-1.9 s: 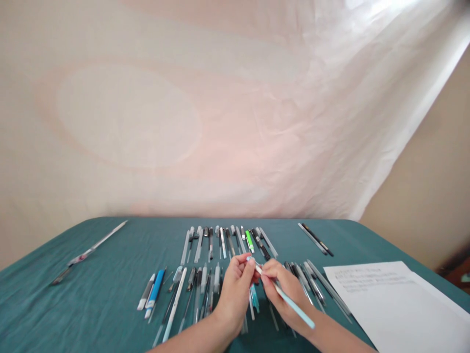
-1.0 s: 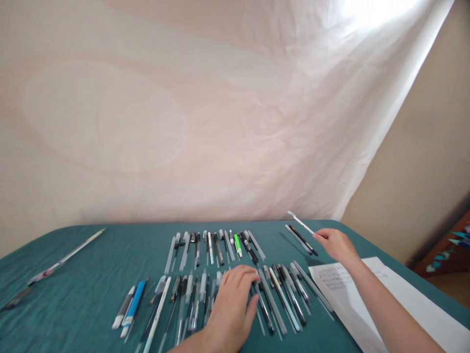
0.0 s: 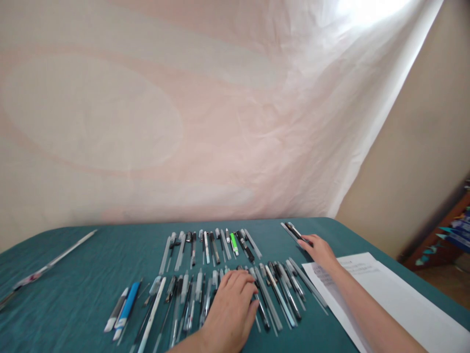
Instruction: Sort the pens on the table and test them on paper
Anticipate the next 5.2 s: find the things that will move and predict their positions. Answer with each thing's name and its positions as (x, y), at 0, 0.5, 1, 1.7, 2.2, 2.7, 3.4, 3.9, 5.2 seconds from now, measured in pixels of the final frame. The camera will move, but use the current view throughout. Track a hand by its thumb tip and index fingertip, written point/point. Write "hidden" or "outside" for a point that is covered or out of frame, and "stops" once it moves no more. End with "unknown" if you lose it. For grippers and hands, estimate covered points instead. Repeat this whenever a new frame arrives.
clear frosted pen: (253, 243) (253, 243) (253, 243) (248, 236) (258, 238) (233, 265) (259, 237) (249, 248) (214, 260)
thin translucent pen refill: hidden hidden hidden hidden hidden hidden (249, 314) (240, 310) hidden
left hand: (256, 302)/(263, 299) (256, 302)/(264, 298) (256, 305)/(263, 299) (250, 294)/(255, 285) (243, 280)/(243, 264) (235, 263)/(236, 271) (256, 284)/(259, 288) (251, 275)/(254, 272) (234, 264)/(234, 265)
right hand: (301, 241)/(300, 238) (300, 244)/(297, 241) (299, 241)/(299, 235) (254, 241)/(254, 235) (263, 244)/(261, 244) (243, 274)/(240, 278) (266, 232)/(259, 233) (254, 246)/(248, 246) (254, 241)/(249, 240)

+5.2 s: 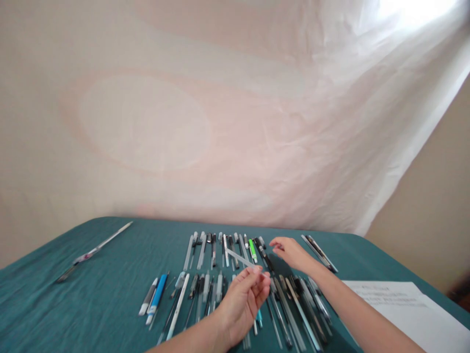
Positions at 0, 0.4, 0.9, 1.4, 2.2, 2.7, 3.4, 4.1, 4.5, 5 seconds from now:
small black pen end plug: hidden (268, 247) (278, 249) (270, 277) (271, 278) stops
left hand: (260, 269)/(258, 270) (260, 271)/(261, 270) (260, 272)/(262, 271) (261, 274)/(263, 270) (267, 279)/(269, 276) (269, 278)/(271, 277) (269, 278)/(271, 276) (272, 280)/(277, 282) stops
right hand: (276, 249)/(271, 247) (270, 249)/(267, 249) (280, 253)/(273, 252) (278, 285)/(272, 282) (279, 286)/(273, 285) (277, 284)/(274, 290) (276, 283)/(273, 288) (277, 284)/(274, 296) (278, 282)/(276, 291) (275, 284)/(274, 287)

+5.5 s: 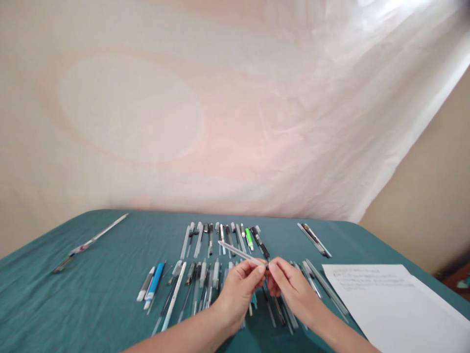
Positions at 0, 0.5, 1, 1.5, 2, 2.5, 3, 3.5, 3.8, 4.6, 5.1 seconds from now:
clear frosted pen: (243, 255) (243, 254) (243, 254) (243, 253) (244, 252) (245, 253) (245, 254) (244, 252) (246, 252) (315, 245) (372, 273)
small black pen end plug: (267, 268) (267, 266) (268, 266) (269, 266) hidden hidden hidden hidden hidden (338, 249) (421, 271)
left hand: (265, 268)/(271, 271) (265, 267)/(269, 269) (266, 267)/(272, 272) (266, 266)/(273, 273) (267, 266)/(274, 273) (270, 269)/(279, 269) (269, 268)/(278, 269) (270, 267)/(278, 271) (268, 268)/(274, 274) (284, 297)/(288, 311) (290, 320)/(298, 302)
right hand: (271, 266)/(269, 280) (269, 268)/(269, 276) (272, 264)/(270, 280) (272, 263)/(268, 279) (271, 264)/(267, 282) (272, 266)/(268, 283) (271, 265)/(267, 281) (272, 269)/(270, 283) (271, 265)/(267, 280) (301, 246)/(291, 235) (366, 265)/(360, 267)

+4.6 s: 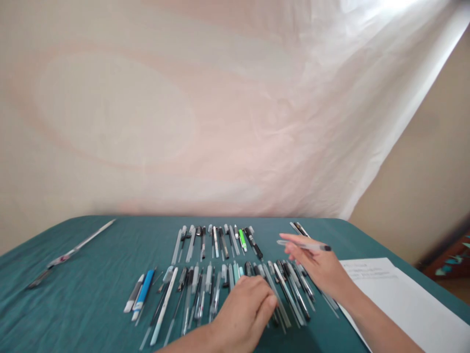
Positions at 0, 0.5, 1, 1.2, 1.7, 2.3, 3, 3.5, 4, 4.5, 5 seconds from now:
clear frosted pen: (305, 245) (360, 268) (390, 278) (390, 277) (391, 277) (388, 278) (394, 275) (277, 241) (259, 228) (279, 283) (302, 308)
small black pen end plug: (327, 248) (403, 264) (424, 278) (419, 274) (419, 274) (415, 273) (430, 279) (284, 249) (292, 265) (306, 291) (331, 339)
clear pen cap: (251, 229) (251, 229) (251, 229) (251, 229) (251, 229) (251, 229) (251, 229) (251, 229) (255, 229) (254, 263) (248, 265)
left hand: (275, 299)/(279, 312) (282, 321)/(290, 303) (284, 322)/(293, 307) (283, 320)/(293, 307) (282, 319)/(292, 307) (284, 322)/(293, 309) (284, 324)/(290, 311) (277, 321)/(281, 309) (271, 311)/(278, 307) (249, 267)/(252, 257) (244, 258)/(251, 261)
right hand: (291, 246)/(282, 236) (353, 261)/(348, 263) (367, 274)/(369, 280) (365, 273)/(369, 282) (368, 276)/(371, 282) (367, 276)/(370, 283) (366, 268)/(367, 277) (266, 239)/(265, 237) (257, 232)/(257, 227) (260, 270)/(261, 267) (275, 284)/(259, 279)

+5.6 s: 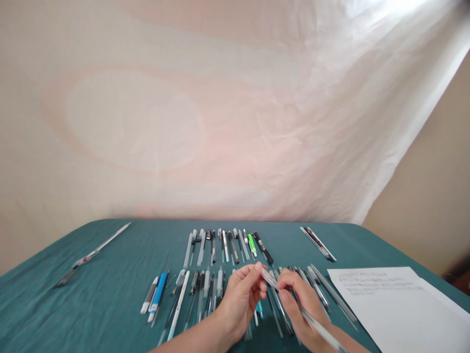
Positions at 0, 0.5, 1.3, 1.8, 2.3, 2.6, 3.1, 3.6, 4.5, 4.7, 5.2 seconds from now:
clear frosted pen: (305, 314) (302, 313) (296, 321) (295, 330) (272, 270) (280, 259) (331, 239) (328, 242) stops
clear pen cap: (266, 275) (268, 278) (273, 281) (273, 284) (247, 252) (255, 248) (321, 225) (316, 229) stops
left hand: (262, 266)/(268, 272) (264, 268)/(267, 274) (270, 275)/(272, 279) (271, 277)/(273, 279) (242, 247)/(242, 247) (250, 251)/(248, 245) (272, 296)/(277, 285) (271, 296)/(276, 287) (270, 296)/(273, 287) stops
right hand: (284, 294)/(279, 295) (280, 288)/(277, 292) (282, 302)/(276, 302) (282, 304)/(276, 303) (279, 280)/(274, 281) (297, 268)/(294, 272) (341, 251)/(340, 256) (336, 250)/(334, 253) (269, 240)/(274, 246) (262, 247)/(265, 235) (271, 248)/(270, 245)

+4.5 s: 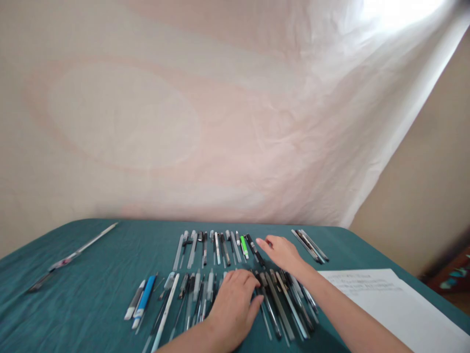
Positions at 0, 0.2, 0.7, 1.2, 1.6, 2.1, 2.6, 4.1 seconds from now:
black grip pen: (256, 251) (256, 251) (259, 246) (261, 253) (259, 271) (260, 283) (259, 284) (245, 295)
black ink refill: hidden hidden hidden hidden hidden (225, 232) (232, 238) hidden
left hand: (260, 299)/(263, 290) (260, 298)/(263, 291) (261, 300)/(264, 293) (257, 278)/(259, 269) (257, 268)/(254, 275) (225, 232)/(227, 238) (234, 237)/(234, 245) (249, 266)/(255, 269)
right hand: (261, 243)/(266, 248) (254, 249)/(257, 237) (263, 250)/(261, 248) (259, 254)/(256, 253) (257, 274)/(256, 273) (258, 288)/(259, 286) (257, 287)/(256, 287) (249, 240)/(241, 238)

